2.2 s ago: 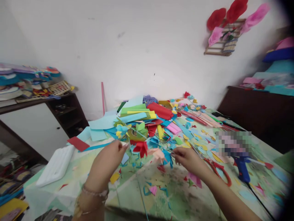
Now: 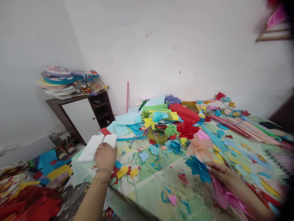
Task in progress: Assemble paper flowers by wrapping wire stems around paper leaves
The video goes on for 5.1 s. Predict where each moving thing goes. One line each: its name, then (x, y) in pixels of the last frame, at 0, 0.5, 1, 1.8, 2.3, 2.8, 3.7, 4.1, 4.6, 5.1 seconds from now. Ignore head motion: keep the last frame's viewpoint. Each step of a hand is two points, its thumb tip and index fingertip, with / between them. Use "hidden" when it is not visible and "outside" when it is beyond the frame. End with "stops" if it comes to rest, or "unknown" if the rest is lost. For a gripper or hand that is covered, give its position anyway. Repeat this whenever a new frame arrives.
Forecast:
multicolored paper flower branch: (198, 147) hidden hidden (211, 140) (205, 141) (206, 142) (207, 146) stops
left hand: (115, 146)/(106, 145) (175, 178)/(173, 181) (197, 156)/(194, 165) (179, 141)/(177, 139) (180, 150)/(179, 149) (184, 151)/(179, 152) (218, 202)/(226, 208) (214, 200)/(226, 209) (214, 200)/(223, 207) (214, 202)/(219, 206)

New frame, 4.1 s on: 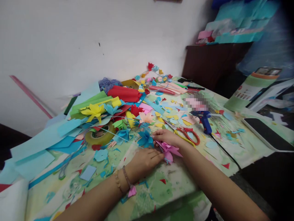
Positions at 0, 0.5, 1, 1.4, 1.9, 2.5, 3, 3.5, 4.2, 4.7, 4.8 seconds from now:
multicolored paper flower branch: (146, 118) (146, 117) (146, 118) (146, 119) (146, 119) (146, 120) (144, 120) (146, 123) stops
left hand: (160, 160)/(168, 159) (159, 160)/(167, 159) (161, 161)/(165, 160) (161, 162)/(164, 158) (160, 155)/(165, 150) (158, 149)/(160, 145) (155, 149)/(158, 144) (157, 155)/(160, 152) (161, 164)/(162, 162) stops
right hand: (149, 139)/(153, 140) (149, 137)/(153, 137) (151, 136)/(152, 138) (164, 124)/(162, 124) (176, 156)/(178, 145) (170, 158)/(172, 143) (169, 149)/(172, 132) (184, 150)/(182, 140) (174, 169)/(169, 165) (169, 170)/(169, 165) (168, 169)/(169, 165)

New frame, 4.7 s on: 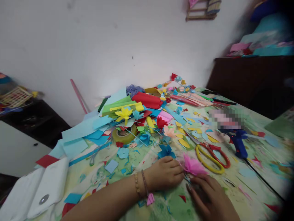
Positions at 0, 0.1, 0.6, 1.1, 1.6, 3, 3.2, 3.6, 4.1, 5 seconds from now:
multicolored paper flower branch: (169, 132) (169, 131) (170, 131) (169, 131) (169, 131) (173, 124) (174, 124) (174, 125) (174, 126) (173, 127)
left hand: (182, 177)/(182, 177) (182, 177)/(181, 177) (181, 178)/(180, 178) (180, 179)/(182, 177) (181, 179)/(183, 177) (183, 178)/(184, 176) (182, 179)/(183, 177) (181, 177)/(182, 175) (179, 174)/(181, 172) (179, 174)/(179, 168)
right hand: (190, 188)/(190, 181) (190, 187)/(191, 182) (193, 184)/(190, 182) (194, 185)/(186, 179) (195, 184)/(189, 176) (174, 139)/(171, 138) (176, 139)/(173, 138) (174, 140)/(173, 141) stops

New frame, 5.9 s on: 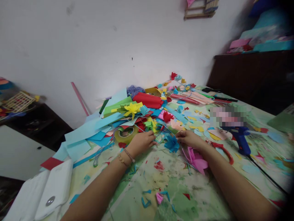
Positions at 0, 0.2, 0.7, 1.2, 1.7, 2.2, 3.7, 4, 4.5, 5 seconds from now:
multicolored paper flower branch: (174, 125) (175, 125) (175, 125) (175, 125) (170, 127) (170, 127) (171, 129) stops
left hand: (157, 143)/(153, 140) (156, 143)/(152, 142) (157, 144)/(150, 144) (166, 153)/(161, 148) (165, 151)/(158, 149) (137, 128)/(139, 128) (133, 139)/(131, 141) (132, 146)/(128, 147) (140, 151)/(140, 150) (142, 158)/(137, 157)
right hand: (176, 140)/(175, 141) (175, 140)/(175, 141) (175, 140)/(174, 140) (175, 140)/(174, 140) (183, 133)/(181, 130) (169, 152)/(168, 142) (160, 157)/(156, 154) (159, 161)/(151, 162) (160, 159)/(155, 158) (160, 161)/(153, 161)

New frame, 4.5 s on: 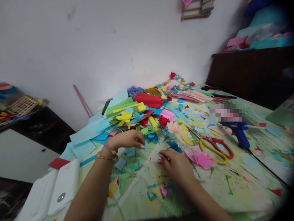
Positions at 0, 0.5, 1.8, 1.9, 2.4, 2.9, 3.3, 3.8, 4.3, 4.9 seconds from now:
left hand: (144, 148)/(144, 147) (146, 154)/(142, 154) (156, 160)/(156, 164) (155, 162)/(156, 165) (149, 170)/(152, 172) (179, 177)/(178, 173) (180, 173)/(183, 169) (182, 177)/(181, 176) stops
right hand: (163, 155)/(158, 155) (164, 157)/(157, 158) (209, 178)/(206, 176) (209, 180)/(204, 181) (204, 177)/(198, 180) (204, 178)/(201, 174) (209, 177)/(202, 173) (209, 175)/(202, 172) (220, 142)/(214, 140) (185, 121)/(181, 121)

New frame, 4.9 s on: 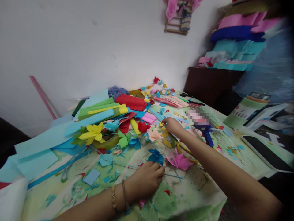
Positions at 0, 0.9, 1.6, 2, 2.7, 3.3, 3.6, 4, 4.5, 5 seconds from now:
thin stem with blue paper leaves: hidden hidden hidden hidden hidden hidden (150, 114) (145, 104) (142, 111) (153, 119)
right hand: (165, 124)/(162, 124) (155, 124)/(153, 126) (148, 124)/(146, 125) (148, 126)/(146, 124) (148, 127)/(148, 124) (149, 129)/(149, 126) (162, 119)/(160, 121) (159, 100)/(157, 101) (157, 108)/(154, 108) (164, 129)/(160, 127)

